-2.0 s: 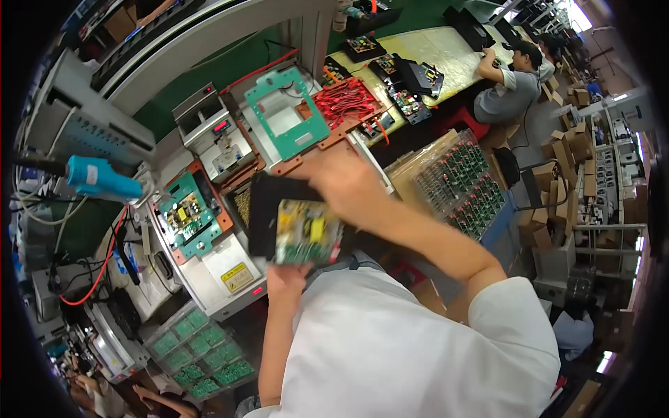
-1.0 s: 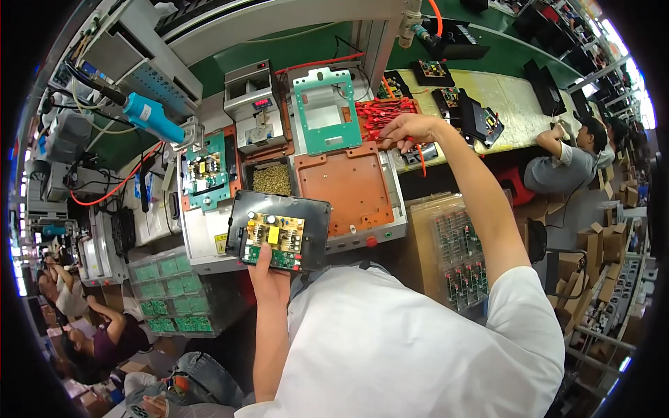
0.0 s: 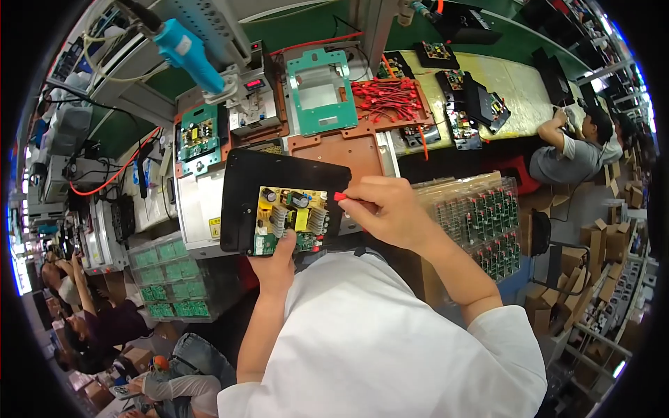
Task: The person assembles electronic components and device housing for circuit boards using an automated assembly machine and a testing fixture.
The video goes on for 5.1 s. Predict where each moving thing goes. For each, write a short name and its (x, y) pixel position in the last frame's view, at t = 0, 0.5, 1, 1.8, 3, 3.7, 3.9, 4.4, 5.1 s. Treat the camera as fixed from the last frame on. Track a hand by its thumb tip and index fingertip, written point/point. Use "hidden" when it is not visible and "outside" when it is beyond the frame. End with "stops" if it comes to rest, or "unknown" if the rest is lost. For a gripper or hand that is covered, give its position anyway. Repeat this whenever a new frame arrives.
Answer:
black housing with mounted circuit boards: (284, 204) (280, 220) (266, 227) (281, 216) (541, 87) stops
short red wire: (341, 196) (330, 201) (324, 208) (321, 203) hidden hidden hidden hidden hidden
black plastic housing plate: hidden hidden hidden hidden hidden (126, 224) (127, 238) (209, 262) (421, 153)
left hand: (291, 233)/(268, 204) (301, 246)/(275, 223) (293, 252)/(278, 228) (297, 242)/(278, 213) (295, 279)/(296, 245) (143, 229)/(129, 227) (128, 243)/(123, 241) (229, 287)/(218, 271) (427, 192)/(430, 171)
right hand: (348, 204)/(347, 199) (337, 212)/(347, 214) (331, 218)/(341, 220) (333, 212)/(341, 211) (517, 115)/(510, 109) (540, 170)/(535, 162) (530, 182)/(527, 173) (532, 188)/(530, 181) (518, 166)/(513, 162)

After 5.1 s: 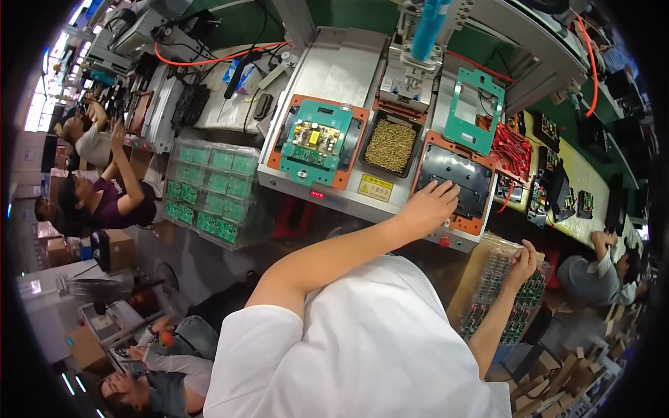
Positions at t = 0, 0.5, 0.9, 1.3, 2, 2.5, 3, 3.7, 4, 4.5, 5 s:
black plastic housing plate: (455, 180) (450, 170) (446, 168) (431, 176) (458, 177) stops
narrow green circuit board: hidden hidden hidden hidden (520, 262) (443, 186) (439, 188) (443, 196) (468, 151) stops
green hinged fixture lid: (475, 110) (475, 110) (475, 110) (475, 110) (475, 110) (475, 110) (475, 110) (475, 110) (458, 103) (451, 180) (464, 129)
left hand: (441, 214)/(453, 200) (441, 207)/(452, 190) (438, 208)/(449, 190) (395, 199)/(407, 187) (395, 215)/(406, 205) (410, 180)/(417, 172) (405, 186)/(411, 176) (405, 196)/(410, 186) (397, 148)/(415, 179) (404, 200)/(386, 201) (240, 181)/(233, 178)
right hand: (524, 247)/(522, 241) (516, 236)/(514, 228) (516, 239)/(513, 232) (510, 279)/(509, 278) (506, 265)/(510, 259) (438, 191)/(439, 184) (437, 198)/(438, 191) (451, 184)/(454, 169) (507, 109)/(486, 100) (426, 216)/(428, 209) (466, 208)/(466, 204)

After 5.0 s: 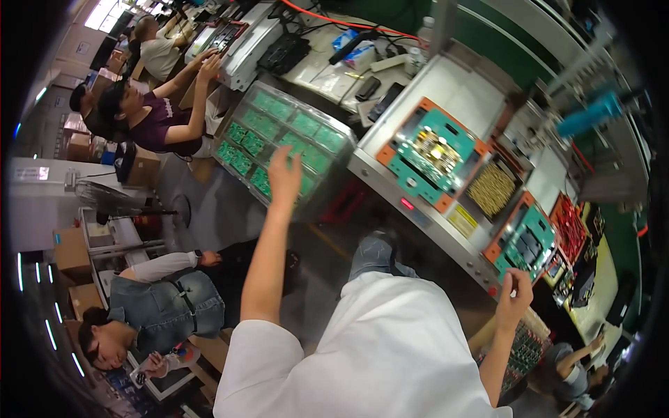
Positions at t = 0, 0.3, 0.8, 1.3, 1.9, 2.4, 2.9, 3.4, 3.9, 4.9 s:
black housing with mounted circuit boards: (436, 153) (436, 153) (436, 153) (436, 153) (436, 153) (436, 153) (436, 153) (424, 180) (406, 209) (479, 239)
circuit board with yellow transformer: (274, 176) (266, 163) (423, 211) (511, 247) (531, 252) (570, 219) stops
green hinged fixture lid: (432, 156) (432, 156) (432, 156) (432, 156) (432, 156) (424, 160) (463, 163) (496, 124) stops
left hand: (301, 153)/(293, 147) (280, 164)/(261, 149) (376, 191)/(385, 185) (471, 241)/(483, 225) (468, 229)/(478, 217) (383, 186)/(385, 175) (425, 185)/(434, 177) (402, 95)/(407, 75) (362, 206)/(375, 177) (397, 212)/(401, 185)
right hand: (505, 276)/(506, 272) (489, 277)/(488, 273) (442, 280)/(464, 254) (490, 255)/(503, 241) (491, 262)/(495, 259) (445, 269)/(442, 278) (448, 262)/(449, 262) (426, 162)/(429, 162) (517, 216)/(520, 210) (564, 210)/(566, 195)

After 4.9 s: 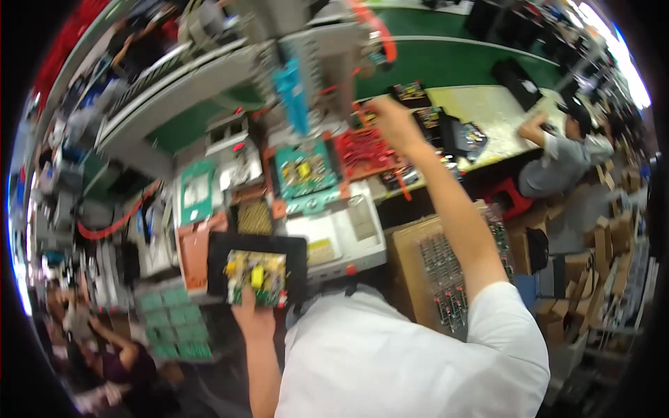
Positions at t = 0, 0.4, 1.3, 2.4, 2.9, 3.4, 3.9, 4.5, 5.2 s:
black housing with mounted circuit boards: (257, 272) (277, 250) (289, 249) (549, 83) stops
short red wire: (362, 109) (344, 239) (325, 245) hidden hidden hidden hidden hidden hidden
black plastic housing plate: hidden hidden hidden (101, 289) (101, 289) (139, 262) (199, 238) (285, 231) (424, 194)
narrow green circuit board: hidden hidden hidden hidden hidden hidden hidden (536, 207) (516, 209)
left hand: (248, 288)/(242, 264) (282, 275)/(265, 248) (296, 273)/(280, 248) (329, 278)/(323, 259) (231, 262)/(227, 253) (172, 265)/(161, 261) (293, 282)/(293, 256) (245, 263)/(247, 250) (446, 259)/(447, 234)
right hand: (380, 116)/(368, 106) (352, 242)/(347, 236) (335, 247)/(333, 241) (467, 131)/(461, 134) (461, 143)/(468, 154) (440, 243)/(447, 252) (448, 322)/(440, 326) (527, 212)/(526, 207) (514, 195)/(508, 185)

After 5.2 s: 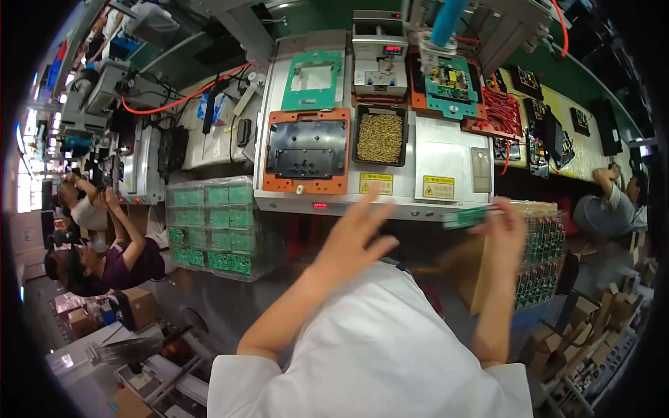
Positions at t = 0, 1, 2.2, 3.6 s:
green hinged fixture lid: (313, 80) (362, 83) (334, 105) (334, 105)
narrow green circuit board: (469, 217) (344, 173) (336, 118) (336, 118)
circuit board with yellow transformer: (180, 238) (180, 238) (217, 236) (336, 163)
left hand: (385, 230)/(392, 207) (328, 189)/(331, 182) (230, 234)/(211, 230) (338, 181)/(336, 167)
right hand: (493, 211)/(492, 199) (385, 87)/(402, 73) (421, 177)/(427, 174) (364, 181)/(361, 159)

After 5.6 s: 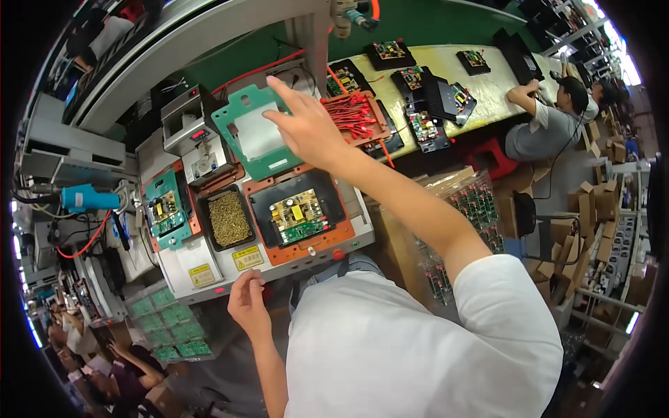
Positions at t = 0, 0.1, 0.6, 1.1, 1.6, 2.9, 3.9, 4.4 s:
black plastic housing plate: (297, 210) (297, 210) (300, 211) (279, 260) (261, 245) (255, 260) (425, 144) (468, 136)
narrow green circuit board: (305, 230) (305, 230) (299, 229) (275, 290) (284, 267) (272, 286) hidden hidden
green hinged fixture lid: (257, 131) (267, 124) (272, 127) stops
circuit board with yellow transformer: (297, 211) (297, 211) (299, 217) (279, 272) (269, 255) (273, 263) (426, 137) (468, 132)
short red wire: hidden hidden hidden (334, 102) (335, 147) (301, 227) (440, 148) (482, 132)
left hand: (253, 281)/(252, 271) (254, 272)/(253, 262) (253, 275)/(245, 265) (272, 284)/(251, 256) (279, 259)/(253, 238) (287, 267)/(258, 256) (317, 243)/(319, 226) (292, 284)/(291, 262)
right hand: (285, 126)/(271, 116) (280, 115)/(266, 104) (285, 183)/(284, 179) (334, 107)/(336, 100) (346, 148)/(323, 137) (302, 231)/(301, 224) (436, 170)/(432, 163) (470, 152)/(468, 151)

